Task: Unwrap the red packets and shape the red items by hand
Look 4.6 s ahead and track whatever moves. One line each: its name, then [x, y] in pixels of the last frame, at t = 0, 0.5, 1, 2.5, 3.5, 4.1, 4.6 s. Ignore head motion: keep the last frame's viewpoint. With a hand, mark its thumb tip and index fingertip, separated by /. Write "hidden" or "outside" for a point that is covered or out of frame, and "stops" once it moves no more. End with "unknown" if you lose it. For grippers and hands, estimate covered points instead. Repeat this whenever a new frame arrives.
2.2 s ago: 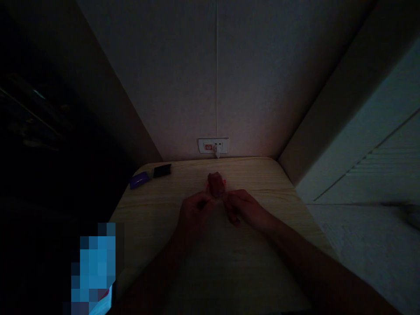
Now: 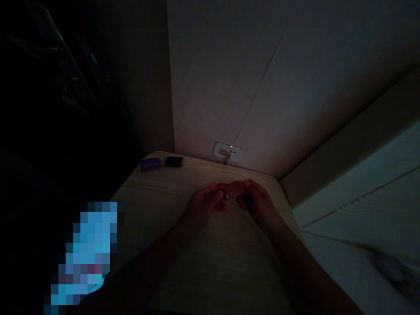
dark red clay block: [234, 189] [230, 195] [229, 195] [219, 203] [224, 194] [223, 196] [222, 191]
clear plastic wrapper: [230, 195] [232, 197] [229, 196] [222, 204] [226, 195] [227, 199] [225, 196]
left hand: [226, 193]/[226, 192] [223, 194]/[220, 190] [222, 193]/[219, 190] [230, 209]/[226, 202] [225, 195]/[225, 185] [230, 200]/[229, 191] [225, 193]/[222, 191]
right hand: [244, 180]/[243, 192] [244, 186]/[242, 200] [238, 195]/[239, 204] [227, 205]/[225, 201] [234, 198]/[229, 197] [233, 200]/[230, 204] [221, 214]/[226, 203]

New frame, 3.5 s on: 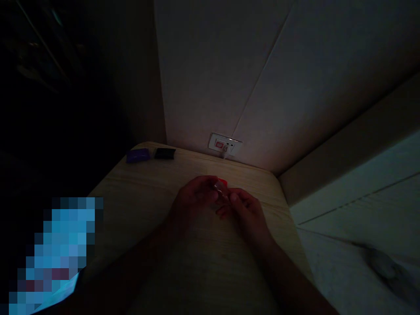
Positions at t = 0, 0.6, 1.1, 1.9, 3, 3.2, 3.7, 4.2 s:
dark red clay block: [219, 191] [217, 193] [217, 187] [222, 195] [224, 190] [224, 191] [223, 192] [225, 197]
clear plastic wrapper: [220, 192] [221, 196] [219, 193] [227, 198] [225, 193] [224, 193] [224, 192] [226, 199]
left hand: [219, 193]/[220, 181] [224, 198]/[224, 188] [219, 190]/[216, 187] [225, 205]/[226, 197] [211, 190]/[209, 198] [209, 192]/[209, 203] [211, 188]/[210, 196] [208, 192]/[209, 194]
right hand: [229, 196]/[223, 194] [228, 199]/[225, 202] [214, 213]/[220, 201] [233, 199]/[230, 194] [238, 194]/[236, 183] [238, 193]/[236, 184] [237, 197]/[238, 189] [236, 207]/[231, 199]

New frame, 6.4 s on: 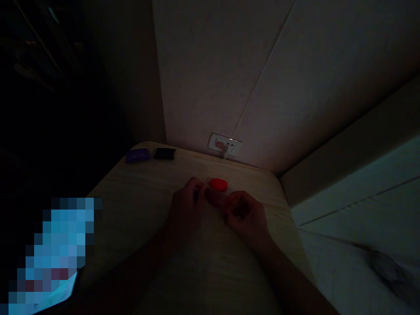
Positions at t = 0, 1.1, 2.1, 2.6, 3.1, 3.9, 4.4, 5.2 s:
dark red clay block: [216, 199] [215, 195] [214, 198] [218, 192] [220, 195] [221, 192] [221, 196] [217, 199]
left hand: [205, 188]/[205, 193] [203, 184]/[202, 189] [210, 182]/[210, 188] [209, 189]/[207, 196] [213, 189]/[215, 196] [210, 184]/[207, 193] [219, 193]/[216, 204] [210, 188]/[207, 203]
right hand: [221, 211]/[227, 203] [223, 207]/[225, 203] [227, 203]/[218, 200] [228, 197]/[226, 195] [230, 198]/[226, 196] [235, 193]/[231, 195] [235, 196]/[229, 195] [224, 202]/[229, 205]

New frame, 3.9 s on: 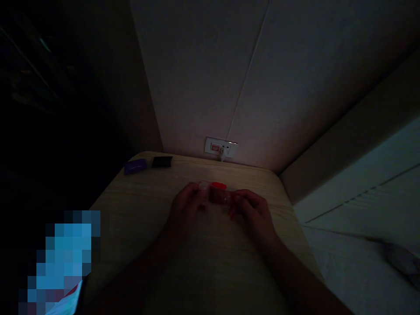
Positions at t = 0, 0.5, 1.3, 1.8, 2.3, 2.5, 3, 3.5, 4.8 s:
dark red clay block: [219, 196] [219, 200] [216, 204] [217, 200] [217, 201] [217, 203] [219, 207] [216, 206] [214, 200]
clear plastic wrapper: [211, 192] [215, 201] [209, 202] [212, 201] [211, 203] [209, 202] [213, 209] [210, 203] [205, 195]
left hand: [208, 189]/[206, 198] [215, 198]/[214, 209] [208, 193]/[207, 208] [208, 191]/[202, 209] [210, 193]/[203, 209] [209, 195]/[208, 208] [209, 199]/[204, 218] [211, 191]/[209, 209] [208, 188]/[208, 197]
right hand: [234, 196]/[230, 198] [233, 199]/[227, 199] [223, 207]/[228, 209] [224, 209]/[227, 196] [225, 210]/[225, 201] [222, 212]/[224, 201] [234, 206]/[222, 203] [224, 210]/[224, 201] [221, 212]/[225, 196]

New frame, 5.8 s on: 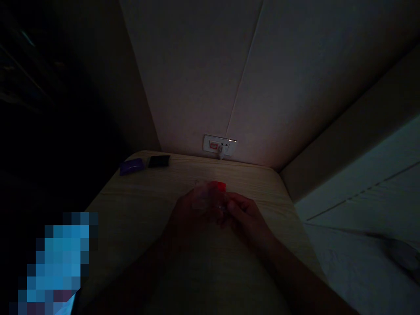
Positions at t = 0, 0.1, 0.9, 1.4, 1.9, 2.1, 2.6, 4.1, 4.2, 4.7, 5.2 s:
dark red clay block: [217, 199] [216, 201] [215, 198] [215, 197] [217, 197] [221, 200] [217, 197] [221, 194] [218, 193] [198, 177] [199, 187]
clear plastic wrapper: [203, 196] [201, 196] [200, 192] [201, 192] [204, 194] [204, 195] [201, 190] [185, 183] stops
left hand: [224, 209]/[218, 190] [223, 207]/[219, 200] [202, 186]/[205, 202] [204, 190]/[207, 196] [206, 188]/[206, 199] [211, 191]/[206, 199] [204, 186]/[202, 193] [217, 190]/[211, 178] [230, 199]/[226, 185] [200, 176]/[194, 173] [203, 182]/[199, 162]
right hand: [227, 203]/[218, 200] [226, 205]/[217, 201] [221, 205]/[226, 201] [224, 201]/[223, 193] [228, 200]/[224, 195] [234, 197]/[227, 193] [229, 198]/[225, 193] [229, 201]/[229, 189] [228, 204]/[229, 189] [226, 191]/[231, 175] [221, 186]/[222, 176]

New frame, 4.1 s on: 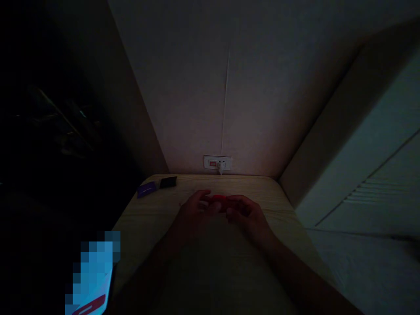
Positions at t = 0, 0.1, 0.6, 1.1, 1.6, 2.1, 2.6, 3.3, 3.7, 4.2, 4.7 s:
dark red clay block: [219, 205] [217, 204] [200, 192] [201, 201] [201, 198] [206, 203] [214, 202] [216, 220] [218, 212] [216, 208] [209, 209]
bright red clay packet: [219, 198] [219, 198] [219, 198] [226, 196] [225, 209] [229, 215] [233, 202] [237, 207] [234, 198] [234, 196] [225, 201]
left hand: [216, 202]/[211, 192] [227, 208]/[224, 197] [201, 192]/[196, 190] [204, 197]/[200, 180] [201, 191]/[198, 180] [206, 193]/[204, 189] [217, 208]/[210, 196] [218, 226]/[214, 219] [219, 217]/[214, 211] [214, 213]/[213, 206] [214, 207]/[213, 192]
right hand: [226, 210]/[227, 200] [225, 213]/[227, 200] [226, 203]/[229, 188] [221, 199]/[222, 190] [224, 213]/[219, 207] [231, 212]/[220, 213] [231, 201]/[227, 204] [236, 199]/[231, 210] [236, 192]/[230, 195] [237, 191]/[232, 195] [222, 212]/[226, 196]

